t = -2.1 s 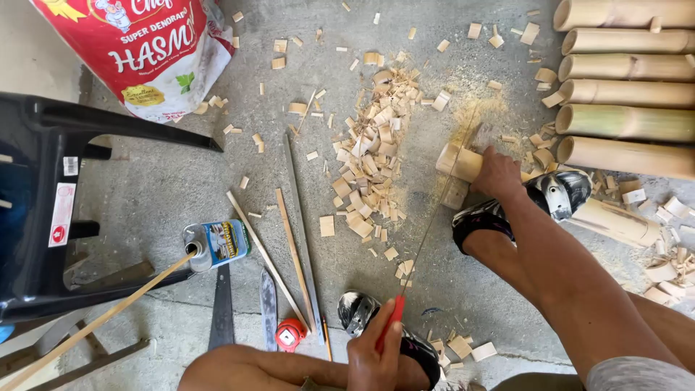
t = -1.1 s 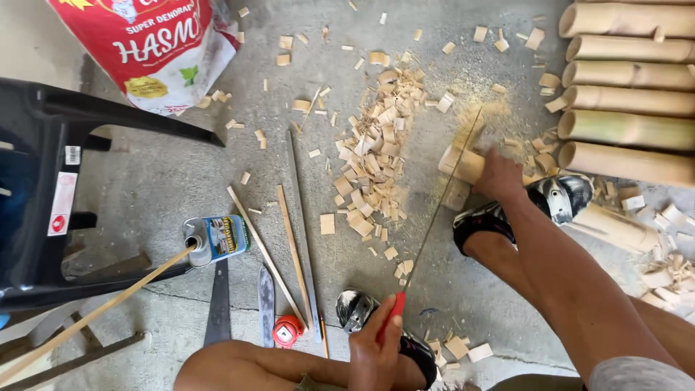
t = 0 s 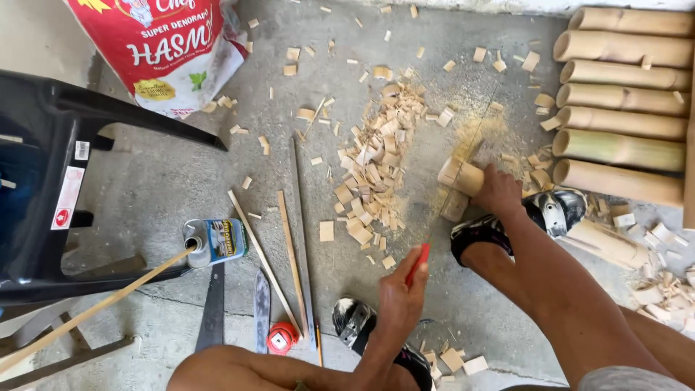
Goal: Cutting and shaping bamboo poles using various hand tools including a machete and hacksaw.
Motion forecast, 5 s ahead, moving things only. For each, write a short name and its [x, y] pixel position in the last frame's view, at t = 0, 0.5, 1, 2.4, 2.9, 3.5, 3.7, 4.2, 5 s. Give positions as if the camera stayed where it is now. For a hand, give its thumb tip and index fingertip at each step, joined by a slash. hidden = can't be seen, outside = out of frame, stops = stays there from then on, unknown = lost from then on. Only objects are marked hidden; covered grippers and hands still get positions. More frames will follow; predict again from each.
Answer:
red-handled hand saw: [452, 182] [451, 180] [445, 199] [433, 214] [445, 206] [425, 248] [464, 182] [459, 184] [464, 176]
left hand: [425, 268]/[418, 250] [424, 263]/[418, 247] [414, 278]/[410, 262] [395, 304]/[387, 284] [409, 291]/[403, 272] [381, 338]/[375, 317] [422, 272]/[420, 256] [425, 260]/[418, 244] [432, 250]/[425, 234]
right hand: [472, 202]/[488, 175] [474, 201]/[487, 173] [473, 202]/[488, 174] [493, 190]/[495, 173] [491, 191]/[496, 174] [485, 200]/[497, 173] [489, 193]/[499, 168] [482, 198]/[495, 174] [481, 200]/[495, 170]

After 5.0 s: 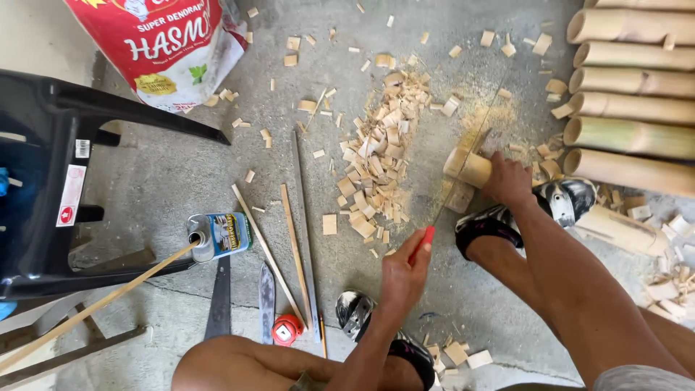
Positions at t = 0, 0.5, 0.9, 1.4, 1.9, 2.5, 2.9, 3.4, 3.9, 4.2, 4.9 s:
red-handled hand saw: [459, 168] [454, 174] [429, 236] [451, 191] [459, 169] [392, 197] [407, 207] [436, 206] [438, 208] [440, 213] [430, 241]
left hand: [428, 242]/[421, 227] [419, 251]/[414, 235] [398, 315]/[394, 295] [421, 270]/[421, 255] [425, 250]/[419, 233] [365, 299]/[358, 279] [380, 298]/[373, 277] [399, 298]/[392, 279] [401, 300]/[393, 280] [404, 302]/[397, 282] [389, 336]/[384, 315]
right hand: [482, 193]/[495, 162] [479, 194]/[491, 160] [478, 197]/[492, 166] [479, 198]/[495, 164] [482, 188]/[500, 159] [475, 193]/[495, 158] [473, 198]/[495, 165] [476, 198]/[488, 168] [470, 188]/[491, 162] [468, 170]/[491, 165] [470, 168]/[489, 164]

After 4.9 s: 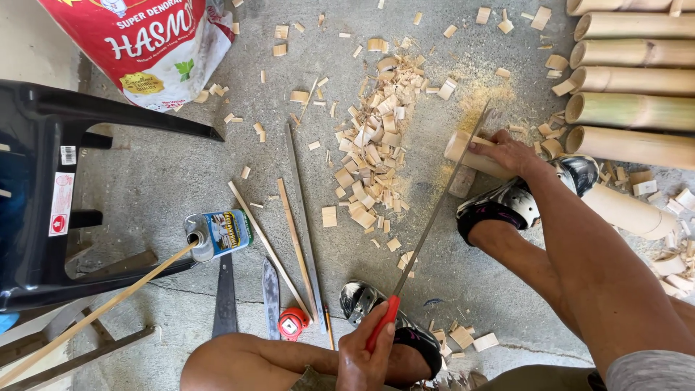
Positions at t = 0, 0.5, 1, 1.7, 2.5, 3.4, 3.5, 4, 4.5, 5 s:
red-handled hand saw: [429, 226] [434, 219] [468, 143] [452, 176] [462, 141] [455, 160] [467, 146] [463, 142] [457, 159] [451, 173]
left hand: [390, 324]/[384, 303] [399, 316]/[394, 295] [436, 225]/[426, 209] [419, 263]/[413, 246] [427, 227]/[425, 212] [423, 248]/[418, 232] [430, 234]/[424, 218] [429, 223]/[423, 209] [426, 244]/[420, 228] [418, 260]/[412, 243]
right hand: [470, 147]/[491, 142] [470, 149]/[492, 143] [474, 176]/[496, 140] [483, 181]/[504, 149] [485, 176]/[505, 145] [487, 172]/[504, 144] [488, 176]/[505, 144] [490, 168]/[511, 128] [488, 176]/[507, 141] [488, 177]/[506, 148]

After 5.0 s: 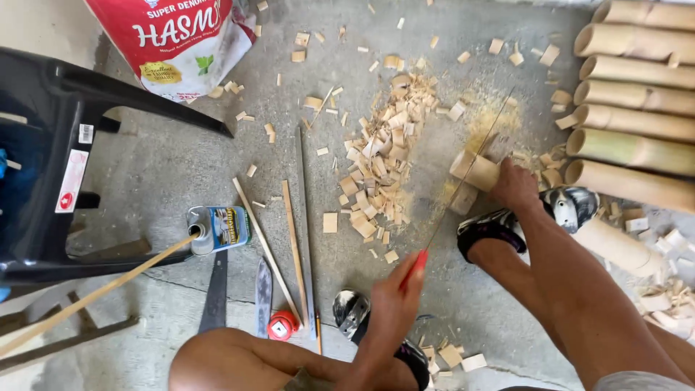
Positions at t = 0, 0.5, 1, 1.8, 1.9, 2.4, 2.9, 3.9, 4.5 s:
red-handled hand saw: [456, 190] [447, 208] [438, 224] [456, 195] [442, 223] [438, 226] [449, 210] [467, 175] [437, 228]
left hand: [419, 270]/[413, 254] [406, 292]/[401, 275] [399, 305]/[396, 286] [420, 276]/[416, 259] [404, 302]/[399, 283] [402, 308]/[397, 291] [412, 288]/[408, 273] [434, 251]/[434, 240] [406, 305]/[401, 287]

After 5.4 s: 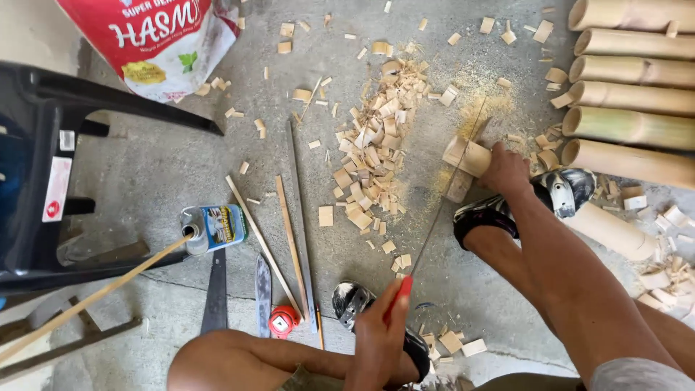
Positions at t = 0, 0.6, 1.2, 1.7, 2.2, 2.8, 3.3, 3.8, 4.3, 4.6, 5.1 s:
red-handled hand saw: [437, 212] [462, 156] [448, 192] [439, 212] [448, 166] [415, 185] [436, 195] [449, 191] [457, 175] [443, 198] [464, 163]
left hand: [404, 300]/[402, 284] [430, 232]/[429, 221] [416, 282]/[409, 267] [408, 297]/[406, 279] [415, 252]/[408, 235] [379, 287]/[373, 266] [396, 289]/[388, 268] [408, 278]/[402, 259] [423, 268]/[421, 253] [404, 289]/[399, 272] [430, 246]/[426, 234]
right hand: [481, 186]/[496, 157] [483, 184]/[500, 152] [484, 180]/[501, 148] [481, 181]/[500, 149] [475, 174]/[486, 131] [486, 188]/[505, 158] [497, 180]/[505, 152] [491, 177]/[507, 150] [488, 185]/[502, 153] [485, 178]/[499, 151] [486, 184]/[501, 154]

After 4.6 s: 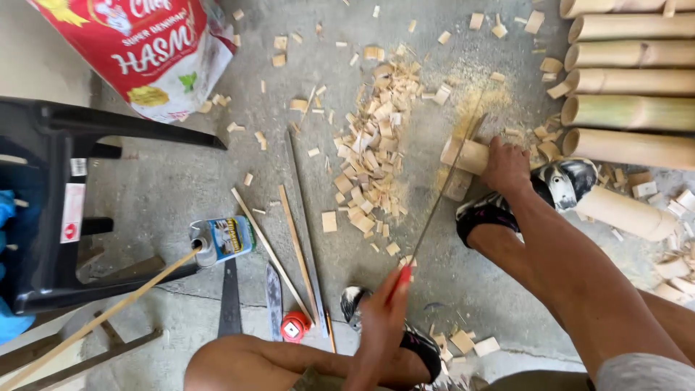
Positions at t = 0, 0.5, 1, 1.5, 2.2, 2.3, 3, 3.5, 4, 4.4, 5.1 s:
red-handled hand saw: [439, 200] [457, 166] [432, 212] [435, 220] [468, 156] [453, 197] [446, 197] [432, 164] [428, 190] [452, 192] [445, 214]
left hand: [403, 291]/[398, 274] [427, 248]/[424, 236] [394, 306]/[391, 290] [394, 306]/[391, 290] [436, 230]/[430, 216] [421, 271]/[416, 256] [411, 280]/[409, 265] [388, 277]/[383, 256] [389, 292]/[384, 273] [411, 281]/[405, 264] [402, 303]/[398, 286]

